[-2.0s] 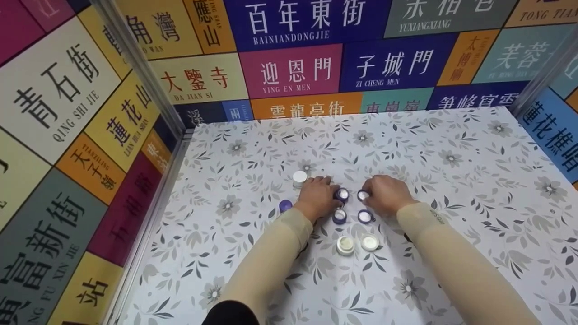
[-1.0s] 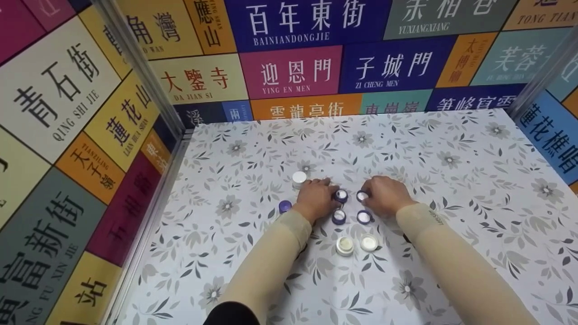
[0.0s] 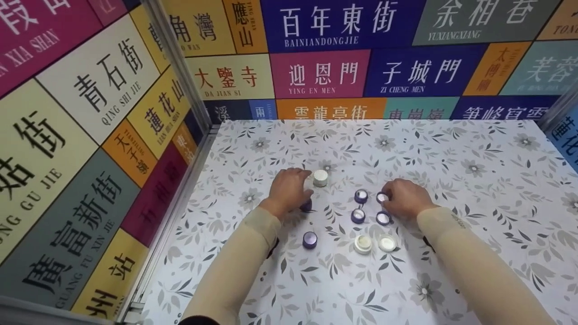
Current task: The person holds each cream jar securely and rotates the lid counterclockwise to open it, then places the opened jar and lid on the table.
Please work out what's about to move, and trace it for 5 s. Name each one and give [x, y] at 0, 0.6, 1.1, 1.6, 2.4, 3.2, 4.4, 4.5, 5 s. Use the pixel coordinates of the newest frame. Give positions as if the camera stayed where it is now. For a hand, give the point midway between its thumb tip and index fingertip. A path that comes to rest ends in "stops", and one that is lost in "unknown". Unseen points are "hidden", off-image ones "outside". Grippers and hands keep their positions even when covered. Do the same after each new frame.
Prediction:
left hand: [316, 177] [302, 180] [307, 178] [318, 180] [323, 180] [323, 178] [327, 181] stops
right hand: [389, 194] [388, 192] [390, 195] [392, 195] [392, 191] [363, 180] [331, 179] stops

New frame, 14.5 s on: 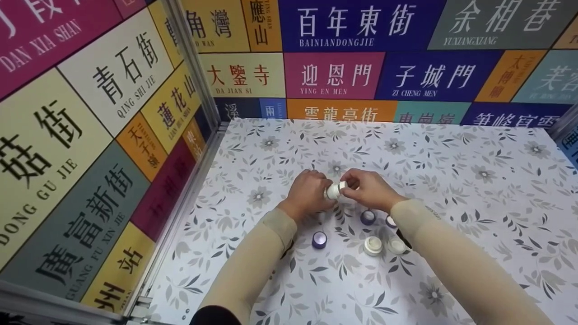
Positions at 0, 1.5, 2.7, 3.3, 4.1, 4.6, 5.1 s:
white cream jar: [331, 191] [326, 189] [325, 188] [323, 187] [321, 183] [323, 185] [325, 186]
right hand: [347, 183] [347, 186] [349, 189] [351, 193] [354, 195] stops

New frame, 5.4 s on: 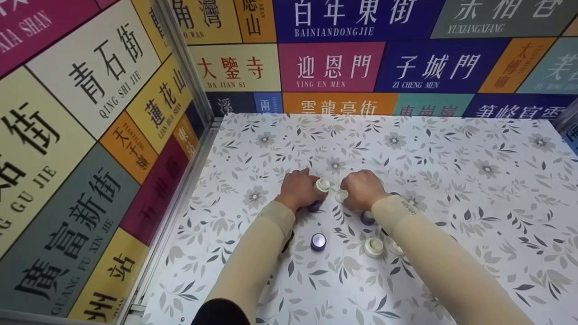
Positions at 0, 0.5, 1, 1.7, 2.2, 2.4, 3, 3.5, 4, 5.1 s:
left hand: [328, 185] [329, 185] [329, 185] [316, 196] [316, 199] stops

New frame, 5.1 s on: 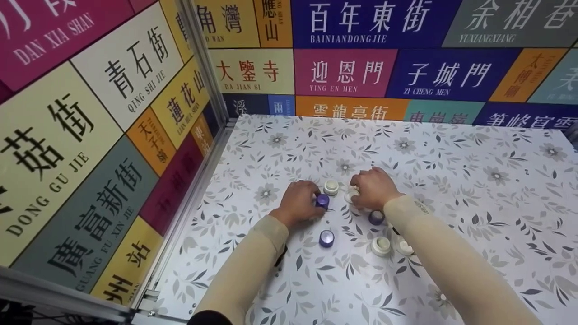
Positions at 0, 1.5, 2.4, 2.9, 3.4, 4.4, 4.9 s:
right hand: [359, 188] [336, 195] [335, 198] [337, 199] [339, 198] [340, 200] [340, 193]

